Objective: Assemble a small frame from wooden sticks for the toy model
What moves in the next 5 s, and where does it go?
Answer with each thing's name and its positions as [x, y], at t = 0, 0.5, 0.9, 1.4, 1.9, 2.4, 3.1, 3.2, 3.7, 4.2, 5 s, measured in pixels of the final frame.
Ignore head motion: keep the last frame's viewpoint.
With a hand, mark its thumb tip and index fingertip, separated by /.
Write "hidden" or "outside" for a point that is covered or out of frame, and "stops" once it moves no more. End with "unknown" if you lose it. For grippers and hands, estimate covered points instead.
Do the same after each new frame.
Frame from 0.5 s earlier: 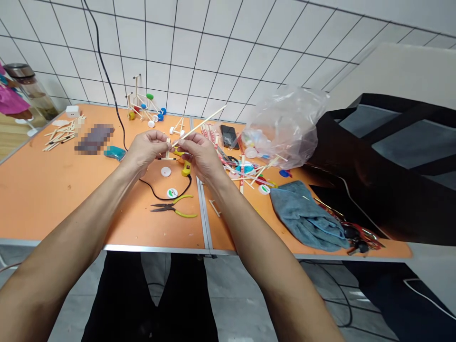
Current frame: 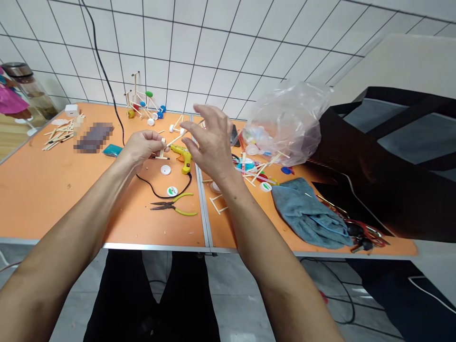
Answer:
small wooden stick frame: [162, 152] [160, 148] [156, 142] [160, 144] stops
long thin wooden stick: [182, 135] [181, 139] [170, 150] [167, 151] stops
left hand: [168, 147]/[161, 142] [166, 141]/[157, 138] [163, 133]/[152, 132] [164, 134]/[156, 134] stops
right hand: [182, 137]/[179, 123] [191, 136]/[185, 141] [180, 145]/[175, 151] [176, 146]/[172, 152] stops

